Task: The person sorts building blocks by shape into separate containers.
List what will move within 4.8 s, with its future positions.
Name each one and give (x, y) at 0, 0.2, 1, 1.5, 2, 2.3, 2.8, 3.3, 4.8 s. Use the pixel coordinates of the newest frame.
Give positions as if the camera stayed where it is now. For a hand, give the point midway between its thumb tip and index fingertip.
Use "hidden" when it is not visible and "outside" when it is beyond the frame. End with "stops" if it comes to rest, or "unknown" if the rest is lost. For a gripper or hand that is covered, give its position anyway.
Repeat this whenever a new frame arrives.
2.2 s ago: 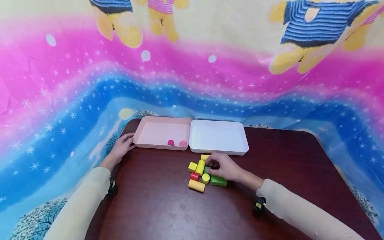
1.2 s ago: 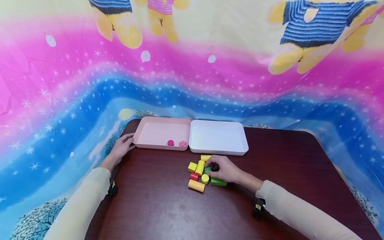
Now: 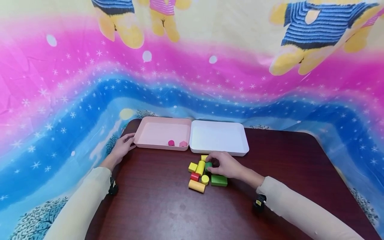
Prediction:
small green cylinder block: (208, 166) (207, 164) (199, 152) (193, 148) (189, 145) (187, 143) (184, 140) (183, 140) (174, 142)
right hand: (208, 167) (207, 165) (199, 153) (193, 149) (188, 146) (186, 144) (183, 142) (183, 141) (186, 142)

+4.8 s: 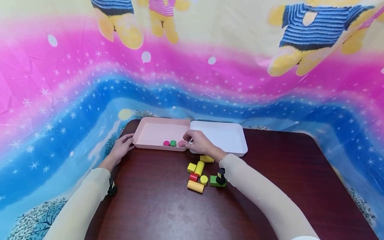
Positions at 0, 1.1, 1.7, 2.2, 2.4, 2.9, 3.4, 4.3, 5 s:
right hand: (185, 143) (193, 149) (197, 155) (198, 161) (197, 164) (196, 172) (194, 176) stops

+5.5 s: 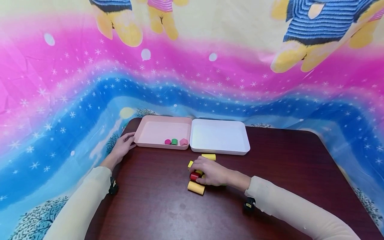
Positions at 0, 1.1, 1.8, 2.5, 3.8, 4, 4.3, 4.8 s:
small red cylinder block: (194, 177) (193, 176) (190, 168) (190, 158) (187, 146) (186, 143) (186, 141) (184, 138)
right hand: (194, 178) (192, 177) (190, 170) (191, 160) (187, 148) (187, 145) (186, 141) (184, 137)

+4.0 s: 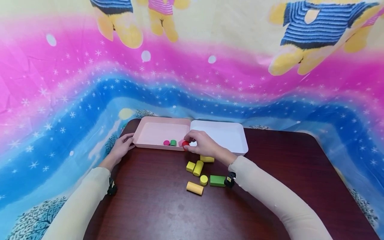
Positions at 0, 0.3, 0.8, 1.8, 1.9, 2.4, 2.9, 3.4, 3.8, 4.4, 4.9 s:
right hand: (186, 145) (185, 142) (183, 138) (181, 138) (182, 138) (184, 140) (188, 144) (189, 149) (189, 150) (189, 161) (193, 169)

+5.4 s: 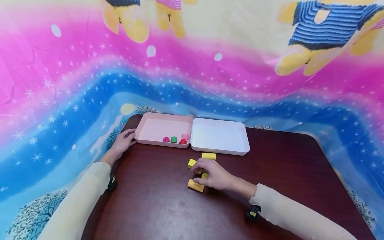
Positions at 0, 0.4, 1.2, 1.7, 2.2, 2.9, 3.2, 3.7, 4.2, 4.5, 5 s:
long orange-yellow cylinder block: (196, 186) (196, 186) (195, 186) (195, 187) (195, 188) (195, 188) (193, 184) (190, 175) (189, 166) (190, 162) (191, 155)
right hand: (195, 177) (193, 181) (193, 186) (192, 188) (193, 190) (192, 190) (190, 187) (187, 179) (185, 169) (186, 164) (187, 157)

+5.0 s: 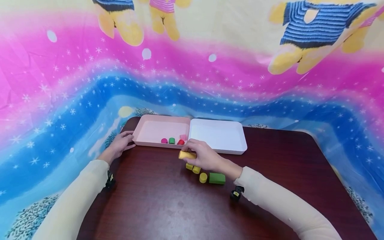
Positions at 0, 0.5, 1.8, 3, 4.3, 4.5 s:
long orange-yellow cylinder block: (188, 155) (188, 148) (185, 136) (182, 133) (176, 138) (176, 138)
right hand: (184, 157) (185, 149) (182, 137) (180, 134) (183, 135) (188, 137)

